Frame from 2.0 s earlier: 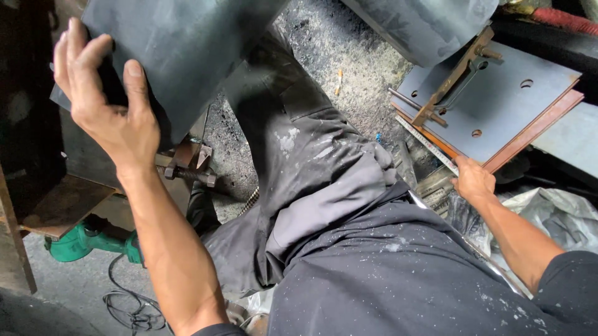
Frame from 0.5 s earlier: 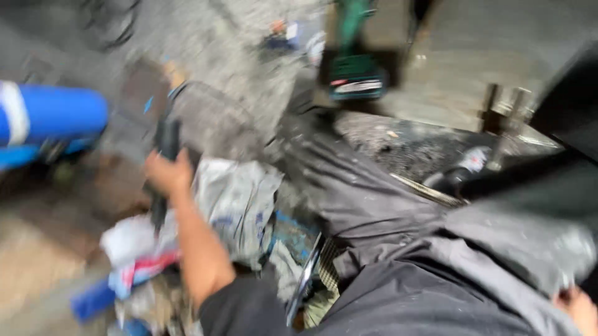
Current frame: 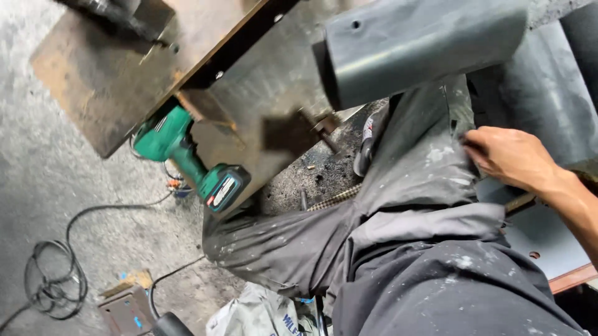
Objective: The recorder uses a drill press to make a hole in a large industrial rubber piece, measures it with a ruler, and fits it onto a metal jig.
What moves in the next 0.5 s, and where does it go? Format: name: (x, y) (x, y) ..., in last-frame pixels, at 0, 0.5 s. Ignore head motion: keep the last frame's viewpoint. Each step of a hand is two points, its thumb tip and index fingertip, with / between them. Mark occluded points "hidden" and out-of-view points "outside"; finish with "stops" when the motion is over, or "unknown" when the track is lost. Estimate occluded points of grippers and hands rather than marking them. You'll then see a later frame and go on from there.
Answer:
teal and black corded die grinder: (182, 275) (306, 243)
right hand: (464, 151)/(467, 143) (417, 196)/(387, 134)

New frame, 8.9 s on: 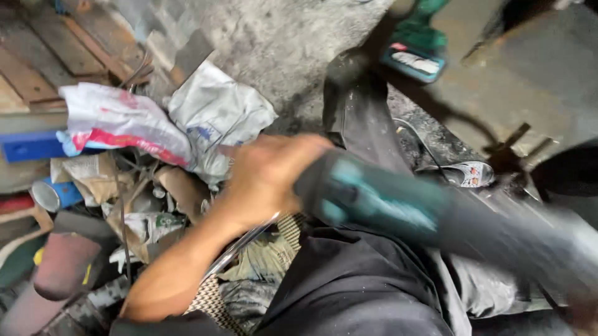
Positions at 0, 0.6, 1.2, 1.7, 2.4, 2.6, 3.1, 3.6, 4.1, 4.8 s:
dark grey rubber block with two drilled holes: (572, 177) (572, 177) (572, 177) (572, 177) (582, 138) (566, 138) (565, 121) (564, 123) (566, 142) (445, 208)
teal and black corded die grinder: (411, 210) (141, 58) (165, 39) outside (162, 2) (162, 3) stops
left hand: (319, 188)/(324, 148) (131, 93)/(100, 80) (155, 83)/(125, 56) (213, 37)/(202, 25) outside (588, 61)/(571, 49) outside outside outside (470, 221)/(516, 183)
right hand: (584, 245)/(543, 224) (418, 193)/(417, 178) (489, 253)/(493, 243) outside outside outside outside outside outside (520, 299)/(545, 290)

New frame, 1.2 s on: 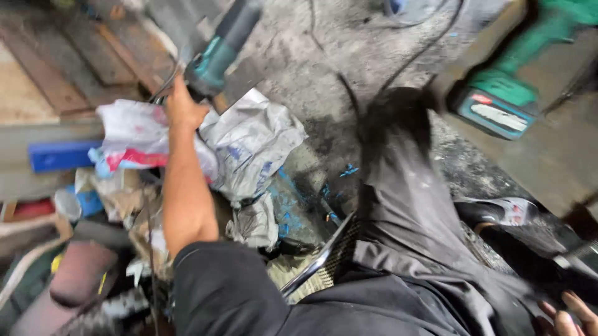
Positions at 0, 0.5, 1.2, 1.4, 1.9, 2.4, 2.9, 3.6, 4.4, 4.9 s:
dark grey rubber block with two drilled holes: outside outside outside outside outside outside outside (510, 256) (562, 311) outside
teal and black corded die grinder: (217, 54) (253, 27) (255, 34) (256, 36) (258, 40) stops
left hand: (210, 106)/(183, 78) (291, 74)/(282, 61) outside outside outside outside outside (587, 314)/outside outside outside
right hand: (567, 318)/(570, 306) outside outside outside outside outside outside outside outside outside

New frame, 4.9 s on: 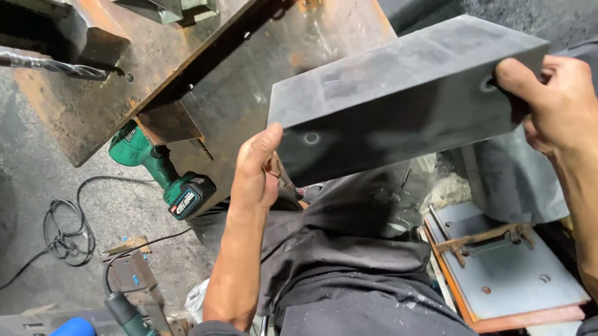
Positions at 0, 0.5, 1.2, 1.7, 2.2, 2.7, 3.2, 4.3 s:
dark grey rubber block with two drilled holes: (404, 101) (386, 65) (371, 76) (390, 69) (376, 65) (359, 51) (336, 49) (300, 101)
rusty metal jig with handle and two pins: (484, 237) (484, 237) (484, 237) (484, 237) (484, 237) (484, 237) (484, 237) (475, 208)
left hand: (271, 130)/(270, 151) (288, 85)/(306, 86) (264, 103)/(284, 115) (267, 98)/(283, 107) (285, 90)/(298, 102) (234, 109)/(255, 120) (203, 97)/(230, 94) (242, 125)/(242, 110)
right hand: (503, 69)/(497, 79) (458, 40)/(473, 17) (473, 63)/(463, 69) (487, 80)/(479, 76) (469, 26)/(470, 53) (461, 41)/(451, 56) (436, 27)/(429, 36) (486, 207)/(490, 200)

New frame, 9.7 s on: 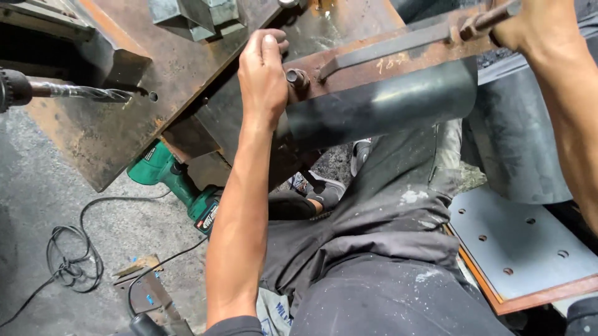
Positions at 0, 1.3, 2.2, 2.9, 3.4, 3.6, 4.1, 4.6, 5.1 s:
dark grey rubber block with two drilled holes: (383, 105) (364, 20) (361, 34) (362, 45) (355, 35) outside (382, 1) (371, 13) (387, 4)
rusty metal jig with handle and two pins: (392, 58) (374, 62) (376, 76) (372, 81) (362, 69) (394, 23) (397, 37) (383, 47) (395, 41)
left hand: (267, 36)/(281, 38) (257, 46)/(267, 57) (278, 67)/(278, 68) (277, 76)/(277, 94) (276, 74)/(267, 90) (336, 8)/outside (448, 9)/(411, 35) outside/(408, 44) (464, 7)/(419, 42)
right hand: (559, 23)/(561, 19) outside outside (436, 3)/outside outside outside (389, 69)/(429, 47) (377, 81)/(397, 66) (376, 73)/(407, 57)

